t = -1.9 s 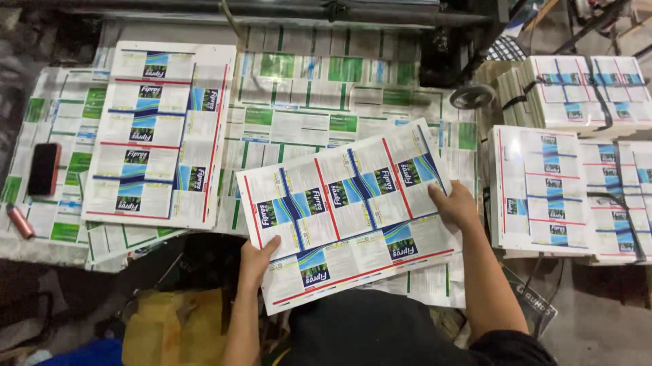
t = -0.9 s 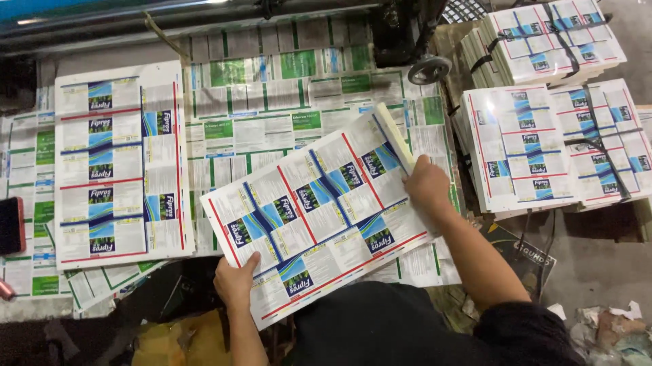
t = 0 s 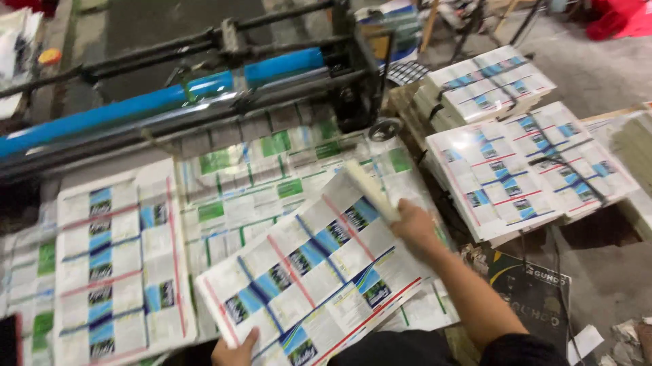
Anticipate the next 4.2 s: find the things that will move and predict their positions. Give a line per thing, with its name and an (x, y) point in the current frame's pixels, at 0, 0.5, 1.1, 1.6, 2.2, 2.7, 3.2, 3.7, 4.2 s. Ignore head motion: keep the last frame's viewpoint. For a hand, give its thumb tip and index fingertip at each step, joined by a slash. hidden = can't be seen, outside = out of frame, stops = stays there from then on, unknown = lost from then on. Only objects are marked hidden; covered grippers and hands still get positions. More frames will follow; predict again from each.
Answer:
stack of printed sheets: (318, 274) (320, 300) (310, 311) (312, 316) (314, 321) (271, 265) (257, 218) (246, 222) (239, 237)
left hand: (257, 329)/(244, 327) outside outside outside outside (290, 343)/(283, 339) (283, 297)/(283, 298) (281, 286)/(285, 287) (289, 286)/(293, 279)
right hand: (390, 226)/(400, 214) (383, 229)/(389, 221) (359, 226)/(363, 212) (359, 219)/(364, 214) (363, 235)/(369, 222) (283, 171)/(282, 162) (262, 140)/(256, 133) (252, 166)/(237, 152) (327, 263)/(330, 242)

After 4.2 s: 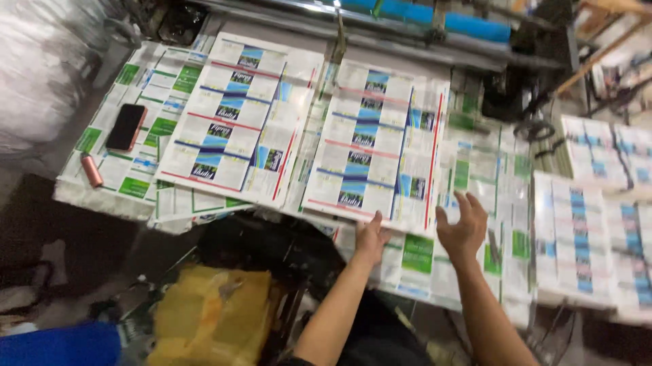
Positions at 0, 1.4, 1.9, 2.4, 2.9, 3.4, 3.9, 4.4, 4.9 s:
stack of printed sheets: (379, 145) (359, 154) stops
printed Fipros sheet: hidden (405, 139) (410, 120) (335, 81) outside stops
printed Fipros sheet: (244, 117) (244, 117) (244, 117) (244, 117) (246, 116) (248, 116) (237, 98) (242, 79) (251, 58)
left hand: (378, 213)/(380, 210) (222, 311)/(218, 306) (177, 263)/(174, 262) (240, 208)/(238, 187) (247, 206)/(248, 182) (237, 189)/(240, 187) (229, 172)/(240, 164) (244, 139)/(252, 131) (252, 146)/(258, 137)
right hand: (439, 208)/(455, 191) (391, 231)/(379, 219) (387, 208)/(384, 197) (378, 185)/(382, 172) (385, 179)/(389, 172) (375, 188)/(386, 186) (369, 239)/(388, 227) (358, 248)/(374, 235) (337, 246)/(351, 215)

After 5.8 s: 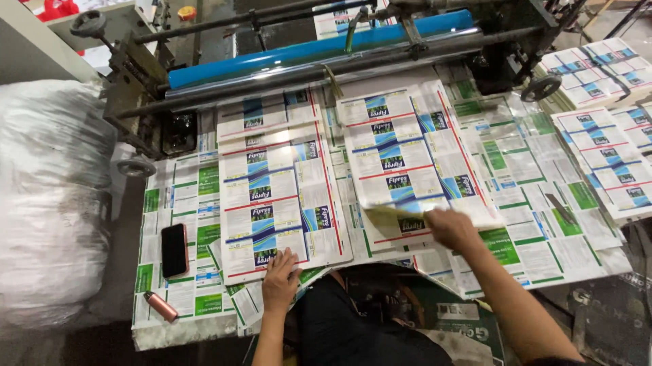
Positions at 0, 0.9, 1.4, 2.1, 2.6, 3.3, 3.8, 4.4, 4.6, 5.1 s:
printed Fipros sheet: (413, 158) (409, 146) (403, 122) (392, 100) (342, 12) stops
printed Fipros sheet: (280, 201) (280, 201) (280, 201) (280, 201) (269, 192) (260, 156) (258, 143) (257, 28) stops
left hand: (300, 268)/(296, 254) (295, 265)/(293, 254) (295, 264)/(292, 252) (289, 261)/(290, 252) (271, 249)/(274, 244) (277, 217)/(282, 211) (292, 227)/(291, 217) (299, 267)/(294, 254) stops
right hand: (434, 220)/(433, 221) (422, 220)/(407, 205) (413, 190)/(399, 176) (408, 178)/(401, 161) (416, 205)/(422, 186) (424, 249)/(429, 229) (408, 259)/(407, 227) (417, 242)/(412, 227) (431, 219)/(424, 218) (424, 248)/(411, 237)

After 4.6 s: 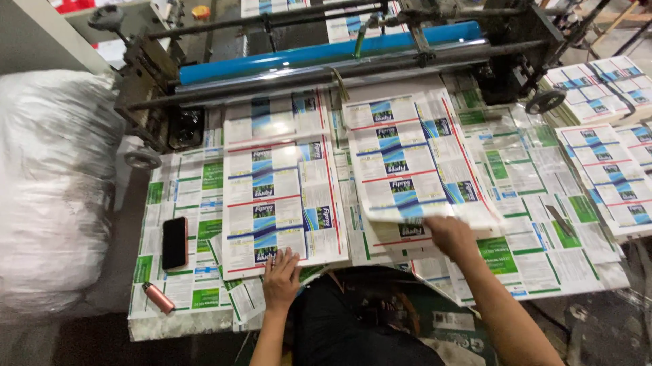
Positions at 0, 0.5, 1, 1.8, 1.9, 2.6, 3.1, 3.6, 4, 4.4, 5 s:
printed Fipros sheet: (418, 161) (414, 166) (416, 126) outside stops
printed Fipros sheet: (282, 198) (282, 198) (282, 198) (279, 186) (276, 190) (278, 159) (278, 136) (281, 30) stops
printed Fipros sheet: hidden hidden hidden (417, 171) (417, 171) (417, 171) (417, 171) (424, 162) (423, 163) (428, 162) (417, 129)
left hand: (298, 265)/(296, 253) (298, 263)/(296, 253) (298, 261)/(295, 249) (268, 246)/(272, 241) (271, 252)/(278, 246) (284, 229)/(290, 219) (282, 203)/(285, 190) (302, 271)/(294, 255) (299, 270)/(293, 252) (300, 265)/(293, 249) (297, 264)/(293, 249)
right hand: (435, 226)/(427, 224) (426, 254)/(413, 242) (414, 195)/(401, 183) (414, 241)/(417, 222) (416, 242)/(421, 223) (414, 256)/(418, 237) (409, 257)/(416, 233) (416, 247)/(414, 228) (434, 221)/(428, 221) (431, 241)/(420, 232) (414, 200)/(401, 187)

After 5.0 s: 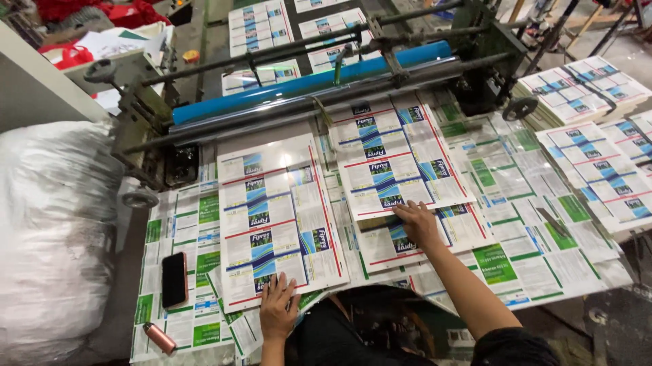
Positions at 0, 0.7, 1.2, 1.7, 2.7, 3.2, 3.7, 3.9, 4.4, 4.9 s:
printed Fipros sheet: (397, 153) (384, 134) (340, 58) (340, 58) (340, 58) (340, 58) (340, 58) (340, 58) hidden hidden
printed Fipros sheet: (279, 219) (279, 219) (268, 219) (275, 217) (253, 160) stops
printed Fipros sheet: hidden hidden (404, 192) (404, 192) (404, 192) (404, 192) (404, 192) (404, 192) (400, 184) (400, 176)
left hand: (298, 293)/(293, 279) (294, 290)/(293, 279) (268, 267)/(272, 263) (284, 282)/(290, 274) unknown
right hand: (408, 219)/(393, 207) (401, 225)/(395, 208) (421, 241)/(421, 222) (428, 276)/(429, 255) (420, 283)/(420, 264) (419, 296)/(417, 278) (422, 307)/(420, 288) (419, 299)/(416, 280) (417, 269)/(414, 248) (428, 240)/(426, 240)

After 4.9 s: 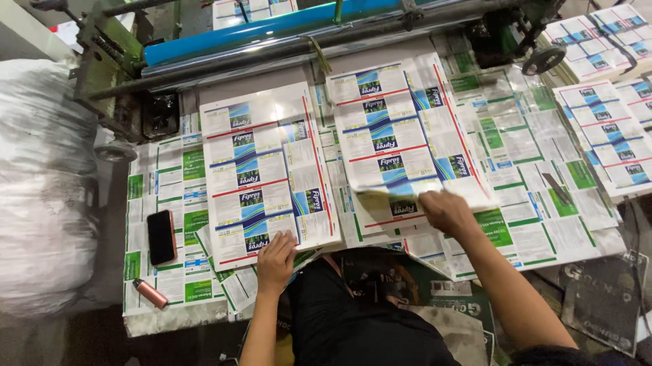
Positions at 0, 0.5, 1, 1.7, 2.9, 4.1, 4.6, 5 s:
printed Fipros sheet: (405, 132) (401, 135) (397, 104) outside stops
printed Fipros sheet: (267, 171) (267, 171) (267, 171) (265, 176) (247, 143) (246, 94) stops
printed Fipros sheet: hidden hidden hidden (408, 152) (408, 152) (411, 142) (415, 138) (407, 139)
left hand: (297, 250)/(295, 238) (296, 249)/(295, 237) (295, 250)/(294, 238) (287, 241)/(290, 239) (275, 201)/(279, 194) (303, 255)/(298, 238) stops
right hand: (426, 202)/(424, 201) (421, 218)/(405, 205) (408, 178)/(395, 162) (406, 199)/(405, 183) (425, 235)/(429, 217) (413, 219)/(408, 211) (429, 195)/(419, 191) (417, 218)/(403, 204)

